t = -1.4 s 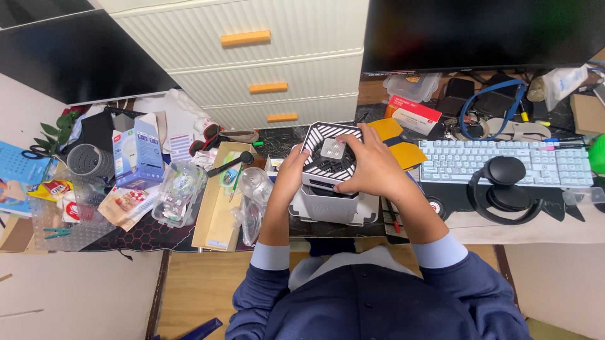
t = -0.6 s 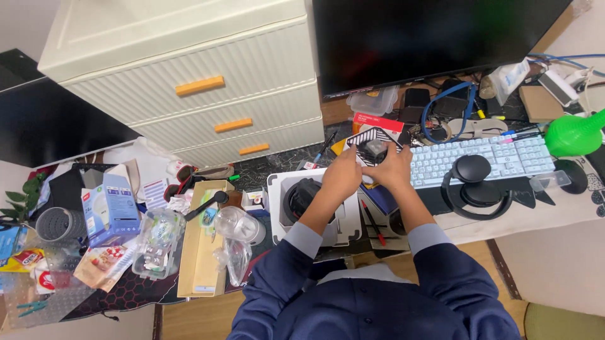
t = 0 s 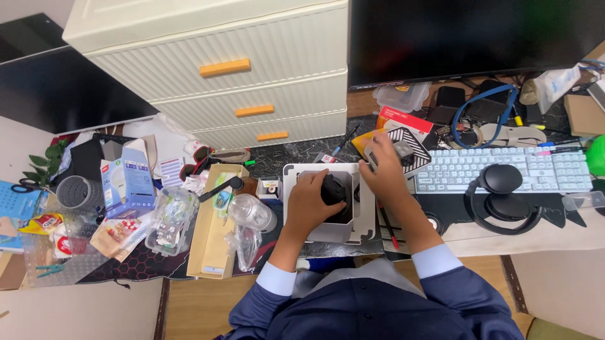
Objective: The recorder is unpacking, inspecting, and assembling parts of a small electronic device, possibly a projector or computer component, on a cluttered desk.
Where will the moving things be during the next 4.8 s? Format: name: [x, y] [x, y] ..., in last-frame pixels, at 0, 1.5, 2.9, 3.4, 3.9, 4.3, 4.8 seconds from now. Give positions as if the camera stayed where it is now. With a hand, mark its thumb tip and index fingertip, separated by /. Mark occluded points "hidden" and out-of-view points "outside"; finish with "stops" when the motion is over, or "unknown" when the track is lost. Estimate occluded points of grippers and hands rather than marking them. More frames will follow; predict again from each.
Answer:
black battery pack with red accent: [333, 189] [369, 166] [359, 172] [356, 181] [361, 194] [362, 191] [363, 175]
left hand: [343, 206]/[327, 171] [340, 184]/[333, 179] [327, 197]/[329, 198] [322, 198]/[327, 196] [323, 201]/[331, 197] [325, 199]/[330, 197] [327, 199]/[336, 191]
right hand: [362, 163]/[365, 141] [362, 174]/[380, 143] [355, 180]/[367, 151] [353, 187]/[364, 161] [363, 186]/[367, 170] [366, 181]/[363, 169] [371, 162]/[366, 150]

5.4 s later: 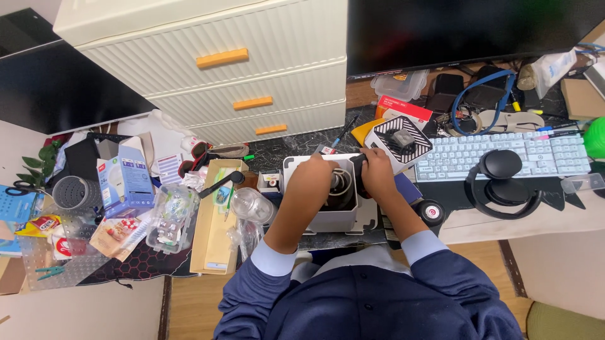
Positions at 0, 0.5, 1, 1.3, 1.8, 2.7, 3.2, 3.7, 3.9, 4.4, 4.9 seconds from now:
black battery pack with red accent: [361, 176] [362, 189] [360, 188] [362, 185] [363, 186] [363, 192] [361, 192] [363, 193] [364, 196] [366, 197] [367, 152]
coiled white cable: [339, 181] [365, 151] [331, 182] hidden hidden hidden hidden hidden hidden hidden hidden
left hand: [326, 178]/[336, 168] [339, 146]/[359, 129] [321, 175]/[326, 172] [327, 184]/[330, 183] [339, 181]/[336, 184] [332, 182]/[331, 184] [334, 187]/[333, 186] [332, 191]/[331, 190] [330, 188]/[329, 188] [335, 185]/[330, 185] [328, 166]/[321, 169]
right hand: [365, 161]/[361, 149] [367, 177]/[366, 166] [365, 175]/[364, 166] [368, 172]/[367, 161] [370, 174]/[364, 163] [369, 185]/[362, 168] [370, 184]/[360, 168] [371, 182]/[363, 169] [369, 186]/[364, 170] [365, 185]/[365, 175] [375, 143]/[376, 128]

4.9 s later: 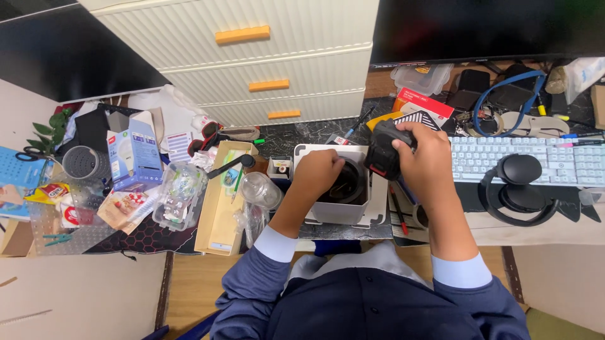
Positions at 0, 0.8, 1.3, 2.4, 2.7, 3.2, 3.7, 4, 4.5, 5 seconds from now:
white device lid with striped vent grille: [418, 123] [418, 123] [418, 123] [414, 138] [423, 131] [350, 159] [338, 172] [331, 174] stops
white boxy device body: [339, 196] [339, 196] [339, 196] [339, 196] [339, 196] [339, 196] [339, 196] [339, 196] [339, 196] [335, 219]
black battery pack with red accent: [387, 151] [340, 174] [340, 179] hidden hidden hidden hidden hidden hidden hidden
left hand: [343, 162]/[335, 164] [336, 167]/[336, 152] [330, 178]/[331, 172] [395, 134]/[390, 116] [394, 126]/[380, 115] [314, 159]/[311, 150] [312, 175]/[312, 162] [309, 179]/[311, 167] [309, 179]/[306, 164] [333, 218]/[307, 174]
right hand: [396, 143]/[399, 127] [342, 172]/[343, 157] [349, 173]/[346, 170] [393, 165]/[426, 132] [409, 168]/[435, 120] [359, 197]/[353, 136] [358, 209]/[344, 150] [357, 210]/[339, 151] [352, 215]/[339, 153] [337, 222]/[367, 166]

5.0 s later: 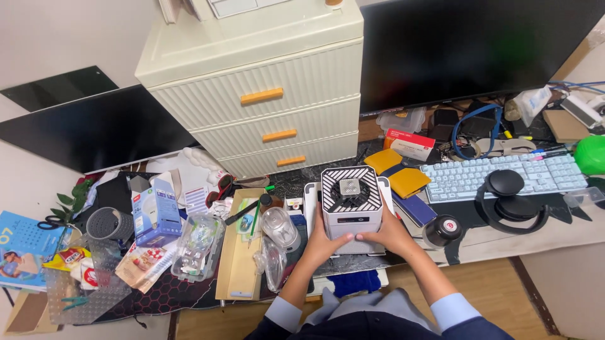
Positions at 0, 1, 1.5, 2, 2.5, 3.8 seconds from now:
white device lid with striped vent grille: [351, 194] [367, 189] [354, 177] [357, 158] [359, 139] [354, 147]
white boxy device body: [354, 237] [370, 229] [351, 219] [351, 202] [352, 183] [355, 188]
left hand: [352, 236]/[322, 200] [361, 227]/[328, 192] [347, 218]/[319, 181] [347, 200]/[320, 162] [346, 181]/[321, 143] [350, 187]/[322, 159]
right hand: [357, 239]/[375, 186] [371, 227]/[383, 194] [359, 220]/[373, 194] [358, 204]/[373, 175] [358, 184]/[377, 159] [337, 188]/[393, 168]

